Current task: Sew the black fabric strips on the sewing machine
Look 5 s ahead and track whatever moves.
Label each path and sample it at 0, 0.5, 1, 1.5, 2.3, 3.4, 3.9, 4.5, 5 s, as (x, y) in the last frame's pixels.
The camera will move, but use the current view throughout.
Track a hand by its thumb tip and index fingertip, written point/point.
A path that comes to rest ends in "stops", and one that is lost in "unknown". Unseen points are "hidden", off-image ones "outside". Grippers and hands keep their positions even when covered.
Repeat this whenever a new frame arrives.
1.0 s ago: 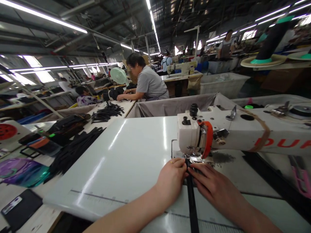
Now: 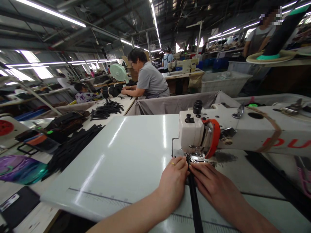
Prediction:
black fabric strip: (194, 196) (194, 196) (192, 177) (189, 163) (188, 160) (189, 159) (185, 158) (145, 151) (145, 151)
black fabric strip: hidden hidden hidden hidden hidden hidden (268, 166) (203, 203) (196, 187)
left hand: (189, 170)/(193, 167) (190, 169)/(192, 170) (189, 168)/(192, 164) (189, 169)/(192, 164) (189, 169)/(190, 172) (189, 167)/(191, 172) (188, 162)/(185, 154) (192, 168)/(190, 165) (185, 164)/(188, 166)
right hand: (197, 176)/(188, 169) (198, 176)/(189, 169) (202, 180)/(191, 177) (202, 176)/(191, 173) (200, 174)/(191, 168) (200, 175)/(189, 167) (267, 174)/(265, 182) (201, 185)/(184, 179) (205, 184)/(187, 173)

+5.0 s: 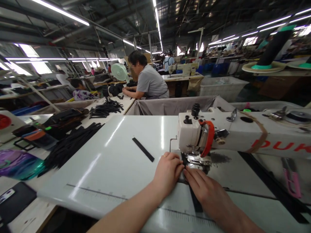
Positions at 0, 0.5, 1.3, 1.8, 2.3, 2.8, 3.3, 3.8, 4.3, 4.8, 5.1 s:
black fabric strip: (191, 185) (187, 185) (188, 178) (186, 166) (186, 160) (186, 159) (186, 157) (179, 153) (181, 157) (183, 194) (190, 194)
left hand: (182, 163)/(184, 165) (184, 163)/(187, 166) (184, 162)/(186, 167) (184, 163)/(187, 168) (185, 164)/(188, 167) (185, 163)/(187, 167) (186, 162)/(188, 167) (175, 159)/(179, 159) (176, 151)/(178, 154) (181, 169)/(184, 168) (185, 169)/(188, 168)
right hand: (200, 182)/(184, 171) (198, 182)/(183, 172) (198, 176)/(184, 169) (197, 177)/(187, 175) (198, 172)/(185, 163) (197, 173)/(186, 164) (196, 171)/(187, 164) (196, 172)/(186, 164) (196, 172)/(186, 164) (190, 182)/(182, 171) (192, 180)/(185, 170)

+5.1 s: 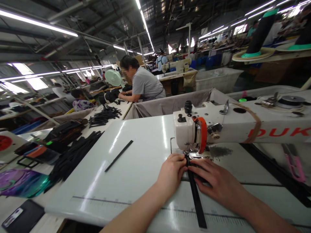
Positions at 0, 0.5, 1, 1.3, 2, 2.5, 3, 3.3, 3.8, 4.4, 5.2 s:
black fabric strip: (195, 192) (194, 192) (195, 192) (194, 185) (188, 161) (187, 158) (186, 156) (188, 156) (184, 154) (138, 142) (134, 142)
black fabric strip: hidden hidden hidden hidden hidden hidden hidden hidden hidden (243, 152) (194, 181)
left hand: (187, 167)/(191, 166) (189, 165)/(192, 167) (188, 165)/(192, 165) (187, 163)/(191, 161) (186, 165)/(190, 167) (187, 165)/(189, 169) (187, 163)/(189, 169) (187, 162)/(189, 169) (186, 159)/(184, 156) (155, 150)/(156, 151) (183, 162)/(185, 160)
right hand: (196, 177)/(187, 168) (195, 177)/(187, 168) (195, 176)/(187, 168) (196, 173)/(188, 166) (198, 174)/(188, 171) (197, 171)/(187, 164) (197, 170)/(187, 162) (196, 170)/(187, 162) (206, 164)/(200, 160) (244, 155)/(239, 152) (199, 182)/(186, 175)

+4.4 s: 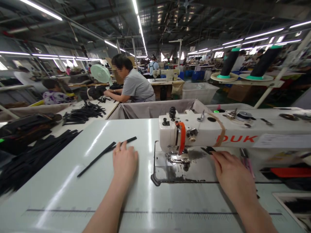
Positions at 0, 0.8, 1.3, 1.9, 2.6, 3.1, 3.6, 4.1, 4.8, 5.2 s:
black fabric strip: (214, 154) (173, 182) (171, 184) (172, 183) (170, 171) (169, 161) (169, 159) (169, 158) (168, 158) (161, 153)
left hand: (139, 152)/(139, 153) (165, 164)/(166, 162) (167, 162)/(169, 167) (167, 162)/(169, 168) (166, 162)/(170, 165) (167, 163)/(170, 167) (168, 164)/(171, 164) (168, 163)/(170, 162) (168, 164)/(170, 164) (162, 156)/(165, 156)
right hand: (214, 157)/(211, 154) (177, 182)/(166, 176) (179, 180)/(166, 172) (180, 178)/(166, 171) (179, 178)/(171, 180) (178, 171)/(170, 168) (178, 170)/(169, 163) (179, 171)/(170, 164) stops

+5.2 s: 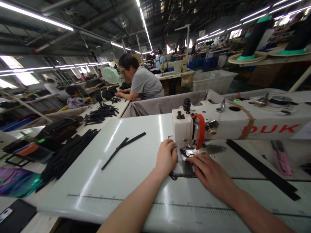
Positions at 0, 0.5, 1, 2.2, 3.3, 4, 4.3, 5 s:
black fabric strip: (175, 148) (175, 185) (183, 190) (191, 187) (190, 175) (185, 156) stops
left hand: (177, 151)/(181, 152) (178, 155)/(178, 162) (184, 167)/(189, 165) (183, 163)/(186, 157) (183, 160)/(188, 159) (184, 164)/(184, 169) (184, 162)/(185, 167) (184, 161)/(185, 164)
right hand: (197, 166)/(188, 161) (194, 169)/(183, 162) (194, 172)/(186, 169) (196, 170)/(185, 164) (198, 172)/(188, 170) (198, 169)/(186, 164) (197, 168)/(186, 162) (197, 168)/(184, 161)

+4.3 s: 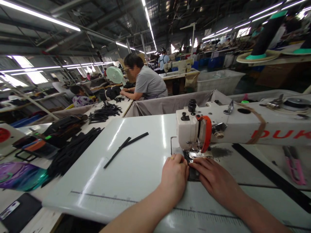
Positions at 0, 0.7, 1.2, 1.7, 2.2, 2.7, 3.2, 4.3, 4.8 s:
black fabric strip: (188, 158) (187, 156) (187, 155) (180, 154) (144, 136) (136, 142) stops
black fabric strip: (271, 176) (271, 176) (271, 176) (271, 176) (240, 174) (195, 179) (191, 176) (192, 177) (189, 165)
left hand: (187, 164)/(188, 170) (187, 163)/(188, 167) (188, 161)/(188, 166) (188, 157)/(185, 153) (154, 146)/(155, 144) (190, 163)/(187, 164) (181, 158)/(184, 155) (187, 159)/(190, 164) (186, 159)/(190, 162)
right hand: (201, 172)/(189, 165) (201, 171)/(187, 163) (201, 170)/(188, 162) (229, 164)/(220, 158) (237, 175)/(237, 173) (191, 176)/(189, 175) (199, 179)/(185, 171) (200, 172)/(185, 165) (201, 175)/(192, 177)

